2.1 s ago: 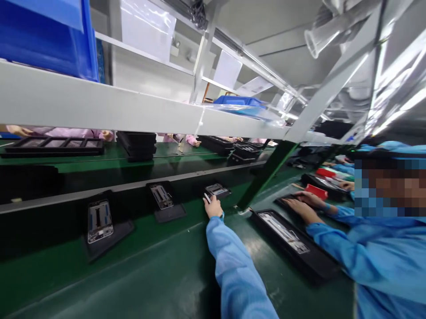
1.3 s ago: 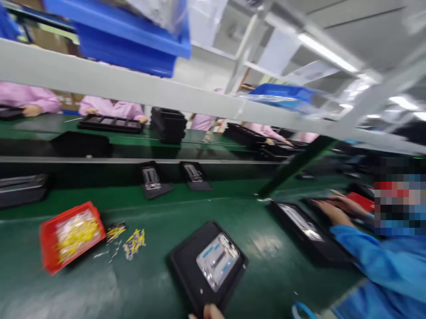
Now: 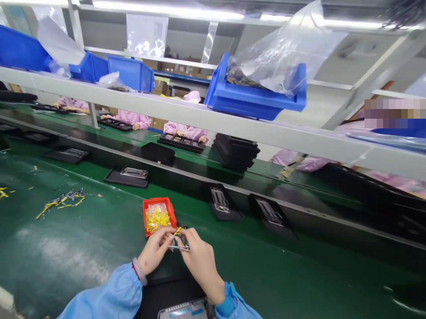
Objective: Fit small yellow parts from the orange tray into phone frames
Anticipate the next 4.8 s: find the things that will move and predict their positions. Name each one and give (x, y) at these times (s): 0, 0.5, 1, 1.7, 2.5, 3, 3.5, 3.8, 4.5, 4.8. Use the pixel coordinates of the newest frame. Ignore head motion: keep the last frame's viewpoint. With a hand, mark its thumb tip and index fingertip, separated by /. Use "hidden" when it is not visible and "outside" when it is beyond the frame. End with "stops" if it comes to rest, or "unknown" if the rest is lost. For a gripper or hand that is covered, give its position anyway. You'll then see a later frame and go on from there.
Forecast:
black tray with phone frame: (180, 303) (180, 303) (180, 303) (180, 303) (180, 303) (180, 303) (180, 303) (180, 303) outside outside
silver tweezers: (180, 248) (170, 241) (171, 218) (166, 229) (170, 229) (180, 220) (187, 230) (185, 244) (214, 306) (222, 305)
small yellow-backed strip: (177, 231) hidden hidden hidden hidden hidden hidden (174, 235) (179, 270) (181, 287)
left hand: (174, 236)/(176, 233) (166, 233)/(172, 233) (151, 222)/(156, 222) (153, 223)/(158, 220) (157, 226)/(163, 224) (153, 223)/(159, 220) (161, 228)/(166, 226) (177, 238)/(174, 238) outside outside
right hand: (180, 234)/(177, 235) (176, 232)/(169, 229) (173, 218)/(167, 219) (164, 221)/(159, 223) (165, 224)/(162, 227) (173, 216)/(174, 218) (176, 222)/(174, 233) (177, 237)/(174, 245) (209, 301)/(205, 279) (212, 298)/(207, 294)

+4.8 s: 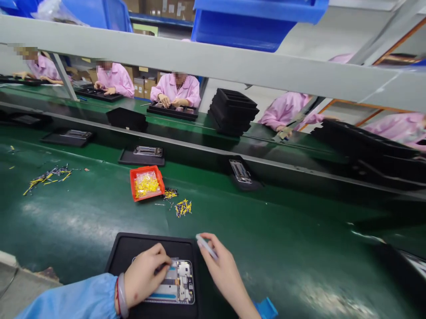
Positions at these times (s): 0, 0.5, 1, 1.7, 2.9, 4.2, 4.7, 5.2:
silver tweezers: (207, 247) (200, 241) (198, 247) (200, 251) (199, 259) (199, 249) (193, 253) (193, 254)
small yellow-backed strip: (171, 238) (176, 258) (177, 258) (174, 259) hidden hidden hidden hidden
left hand: (163, 269)/(172, 274) (164, 262)/(171, 264) (165, 262)/(171, 266) (166, 263)/(172, 264) (170, 270)/(173, 269) (168, 274)/(172, 267) (163, 261)/(167, 264) (161, 258)/(164, 264)
right hand: (198, 243)/(195, 241) (198, 237)/(189, 243) (189, 252)/(189, 248) (190, 252)/(191, 254) (190, 260)/(188, 262) (190, 252)/(191, 248) (183, 256)/(183, 253) (183, 257)/(183, 255)

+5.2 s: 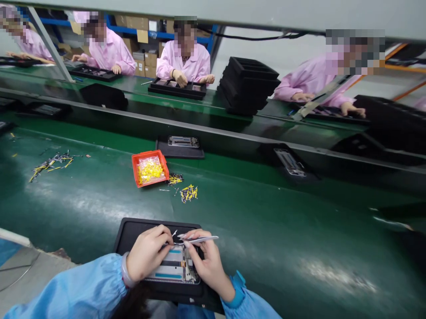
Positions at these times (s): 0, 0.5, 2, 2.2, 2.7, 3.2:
silver tweezers: (199, 239) (195, 240) (195, 243) (195, 244) (197, 243) (195, 248)
left hand: (168, 241)/(171, 247) (169, 243)/(171, 248) (168, 249)/(171, 250) (168, 250)/(171, 250) (169, 253)/(172, 251) (169, 253)/(171, 252)
right hand: (189, 242)/(189, 240) (185, 241)/(185, 240) (186, 243)/(186, 244) (187, 244)/(187, 243) (189, 245)/(188, 243) (186, 248)/(183, 248)

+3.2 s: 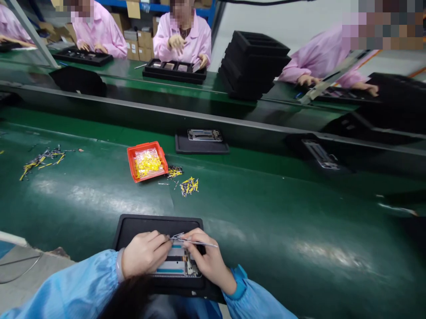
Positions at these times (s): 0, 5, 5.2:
silver tweezers: (197, 243) hidden (164, 245)
left hand: (170, 248)/(172, 246) (152, 192)/(157, 197) (148, 190)/(156, 192)

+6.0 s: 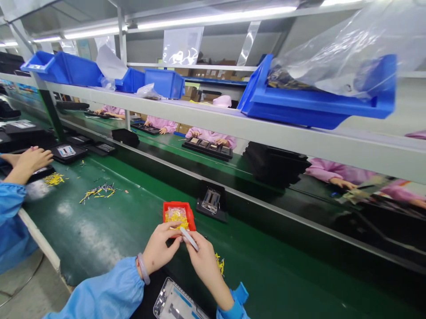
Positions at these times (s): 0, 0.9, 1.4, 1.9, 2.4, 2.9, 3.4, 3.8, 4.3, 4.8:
black tray with phone frame: (176, 303) (176, 303) (176, 303) (176, 303) (176, 303) (176, 303) (176, 303) (176, 303) (176, 303) outside
silver tweezers: (189, 237) (189, 236) (191, 236) (188, 236) (186, 238) (189, 220) (204, 224) (222, 256) (231, 275) (239, 292)
small yellow-backed strip: (182, 227) hidden hidden hidden hidden hidden hidden (193, 254) (198, 267) hidden
left hand: (175, 237)/(183, 236) (179, 232)/(183, 237) (168, 222)/(170, 225) (177, 232)/(181, 234) (177, 236)/(181, 240) (172, 223)/(175, 224) (177, 222)/(174, 227) (193, 255)/(191, 255) (195, 269)/(192, 266) (196, 301)/(200, 289)
right hand: (184, 241)/(177, 239) (189, 240)/(180, 238) (189, 237)/(182, 238) (188, 235)/(188, 233) (186, 240)/(179, 235) (189, 224)/(185, 223) (198, 217)/(191, 225) (214, 245)/(208, 257) (208, 266)/(215, 268) (218, 288)/(232, 284)

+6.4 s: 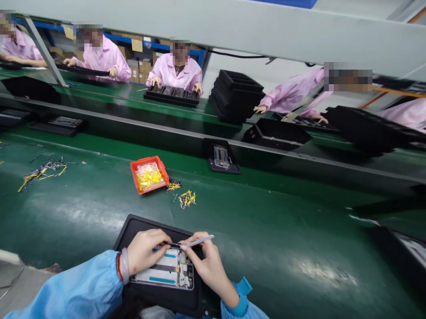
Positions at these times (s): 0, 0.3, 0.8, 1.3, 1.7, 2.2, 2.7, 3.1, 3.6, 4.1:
silver tweezers: (196, 242) (198, 247) (198, 246) (197, 246) (205, 244) (201, 246) (205, 248) (205, 250) (215, 252) (196, 246)
left hand: (165, 244)/(170, 248) (170, 251)/(171, 255) (171, 251)/(173, 253) (171, 251)/(173, 251) (170, 249)/(173, 252) (170, 252)/(172, 255) (170, 253)/(173, 254) (169, 253)/(173, 254) (170, 253)/(174, 253) (168, 248)/(168, 249)
right hand: (184, 243)/(187, 244) (184, 247)/(186, 248) (184, 246)/(185, 248) (183, 247)/(183, 249) (194, 246)/(195, 243) (188, 248)/(189, 247) (190, 249)/(191, 250) (190, 248)/(192, 251) (196, 247)/(200, 250) (182, 246)/(185, 244)

